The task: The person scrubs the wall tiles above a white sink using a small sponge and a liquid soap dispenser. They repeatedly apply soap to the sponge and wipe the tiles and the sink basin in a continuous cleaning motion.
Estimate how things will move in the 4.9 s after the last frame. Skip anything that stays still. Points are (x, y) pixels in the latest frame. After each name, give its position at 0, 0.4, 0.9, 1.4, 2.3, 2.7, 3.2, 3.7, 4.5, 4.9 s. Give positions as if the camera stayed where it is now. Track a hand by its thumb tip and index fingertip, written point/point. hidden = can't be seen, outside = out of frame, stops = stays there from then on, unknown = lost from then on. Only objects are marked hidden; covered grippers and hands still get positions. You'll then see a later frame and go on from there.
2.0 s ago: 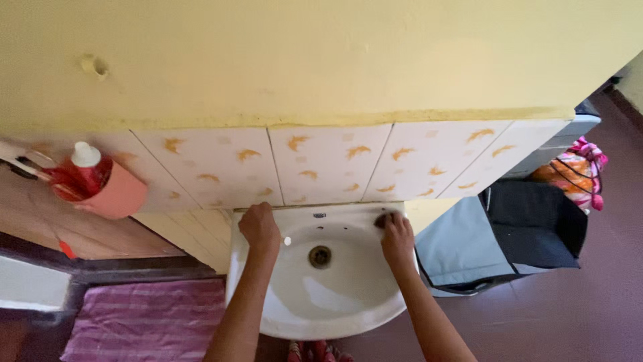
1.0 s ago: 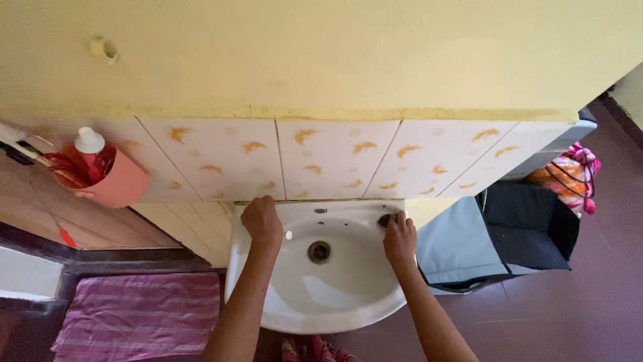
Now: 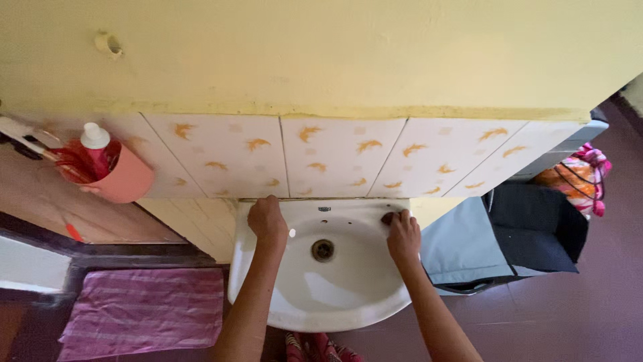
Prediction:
dark brown scrub sponge: (389, 218) (378, 218) (369, 222) (374, 228) (363, 234) (345, 224) (398, 224) (393, 237) (399, 265) (391, 298)
right hand: (398, 233)/(396, 223) (386, 233)/(384, 214) (382, 235)/(375, 215) (389, 241)/(380, 223) (381, 239)/(366, 223) (367, 232)/(355, 215) (397, 240)/(400, 226) (400, 251)/(399, 232) (409, 273)/(403, 257) (402, 297)/(390, 291)

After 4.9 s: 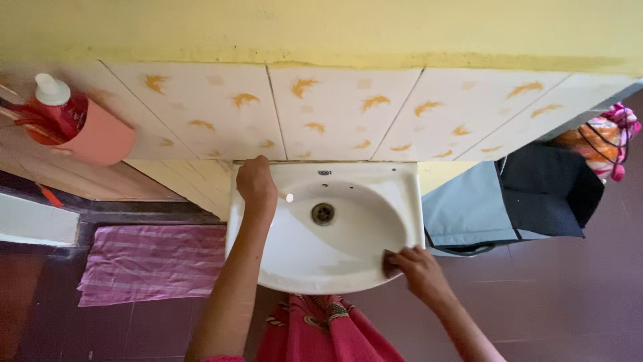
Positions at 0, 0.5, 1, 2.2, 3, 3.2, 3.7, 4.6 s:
dark brown scrub sponge: (391, 263) (356, 275) (339, 277) (408, 249) (396, 197) (401, 214) (402, 213) (403, 190)
left hand: (257, 162)/(262, 174) (262, 184)/(258, 173) (254, 166)/(256, 166) (255, 169)/(257, 168) (255, 169)/(255, 170) (256, 167)/(255, 170) (255, 169)/(255, 171) (254, 172)/(255, 174)
right hand: (403, 262)/(391, 256) (371, 274)/(365, 270) (348, 283)/(348, 279) (415, 255)/(410, 252) (403, 208)/(398, 199) (407, 224)/(400, 208) (409, 225)/(404, 204) (408, 208)/(407, 190)

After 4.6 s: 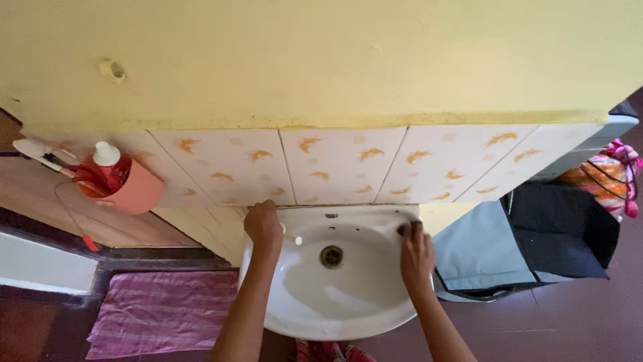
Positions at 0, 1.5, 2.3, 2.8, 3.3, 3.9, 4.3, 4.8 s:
dark brown scrub sponge: (406, 229) (383, 230) (353, 222) (353, 219) (346, 222) (361, 223) (347, 222) (346, 219)
right hand: (411, 246)/(410, 229) (386, 240)/(383, 226) (362, 236)/(361, 219) (358, 232)/(362, 217) (353, 238)/(355, 220) (371, 233)/(366, 222) (358, 238)/(355, 218) (353, 232)/(353, 216)

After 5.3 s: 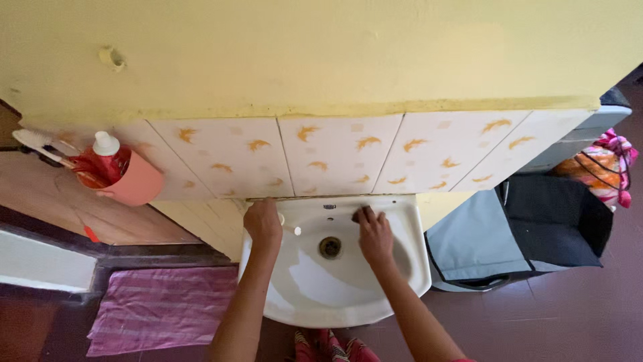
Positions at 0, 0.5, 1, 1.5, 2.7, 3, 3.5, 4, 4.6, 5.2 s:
dark brown scrub sponge: (361, 215) (365, 215) (361, 215) (375, 216) (399, 244) (391, 220) (384, 215) (364, 272) (329, 260) (306, 249)
right hand: (370, 232)/(363, 216) (376, 229)/(369, 216) (369, 232)/(365, 217) (386, 233)/(376, 219) (404, 258)/(402, 236) (399, 236)/(397, 218) (390, 233)/(384, 217) (370, 277)/(365, 263) (331, 255)/(329, 247) (307, 244)/(301, 231)

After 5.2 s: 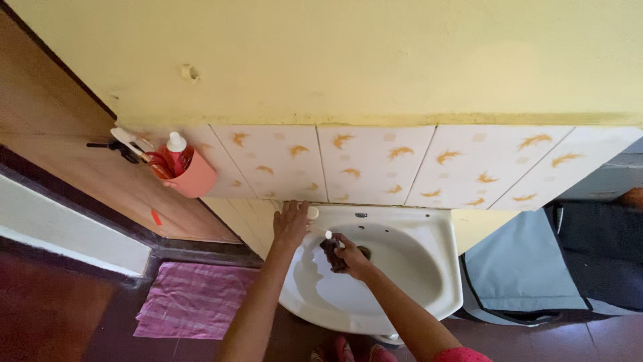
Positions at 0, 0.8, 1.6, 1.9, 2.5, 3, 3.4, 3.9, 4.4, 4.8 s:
dark brown scrub sponge: (334, 254) (329, 259) (285, 265) hidden hidden hidden (290, 257) (296, 246) hidden hidden
left hand: (307, 217)/(305, 204) (304, 220)/(307, 210) (316, 218)/(307, 219) (311, 218)/(309, 216) (308, 217)/(307, 218) (312, 210)/(307, 214) (310, 204)/(307, 212) stops
right hand: (334, 250)/(330, 237) (326, 252)/(329, 249) (293, 272)/(286, 254) (294, 260)/(292, 251) (297, 257)/(293, 241) (294, 258)/(290, 245) (294, 257)/(287, 246) (298, 255)/(298, 245) (302, 259)/(298, 250) (286, 248)/(286, 237)

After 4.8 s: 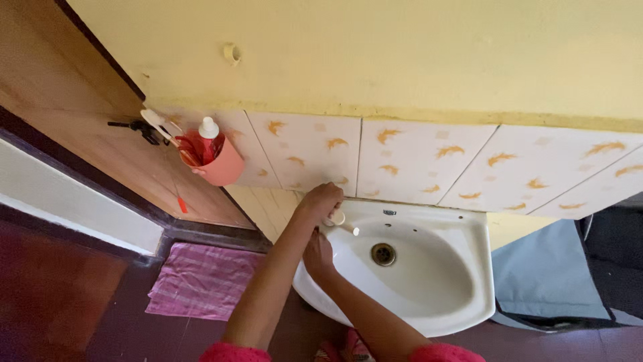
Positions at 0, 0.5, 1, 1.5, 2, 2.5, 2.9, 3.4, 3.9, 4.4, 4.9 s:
dark brown scrub sponge: hidden hidden hidden hidden hidden hidden hidden (309, 259) (308, 249) (309, 249) (305, 277)
left hand: (340, 197)/(334, 207) (341, 195)/(337, 205) (342, 196)/(336, 206) (343, 196)/(338, 205) (341, 196)/(336, 205) (339, 201)/(334, 209) (335, 203)/(332, 206) (281, 234)/(298, 219) (297, 233)/(314, 216) (303, 227)/(328, 209) (325, 213)/(333, 212)
right hand: (308, 240)/(308, 228) (293, 232)/(302, 220) (292, 235)/(298, 219) (296, 237)/(300, 220) (299, 241)/(298, 222) (308, 254)/(302, 237) (314, 251)/(310, 233) (318, 266)/(311, 250) (315, 259)/(307, 255) (313, 261)/(309, 255) (308, 282)/(302, 282)

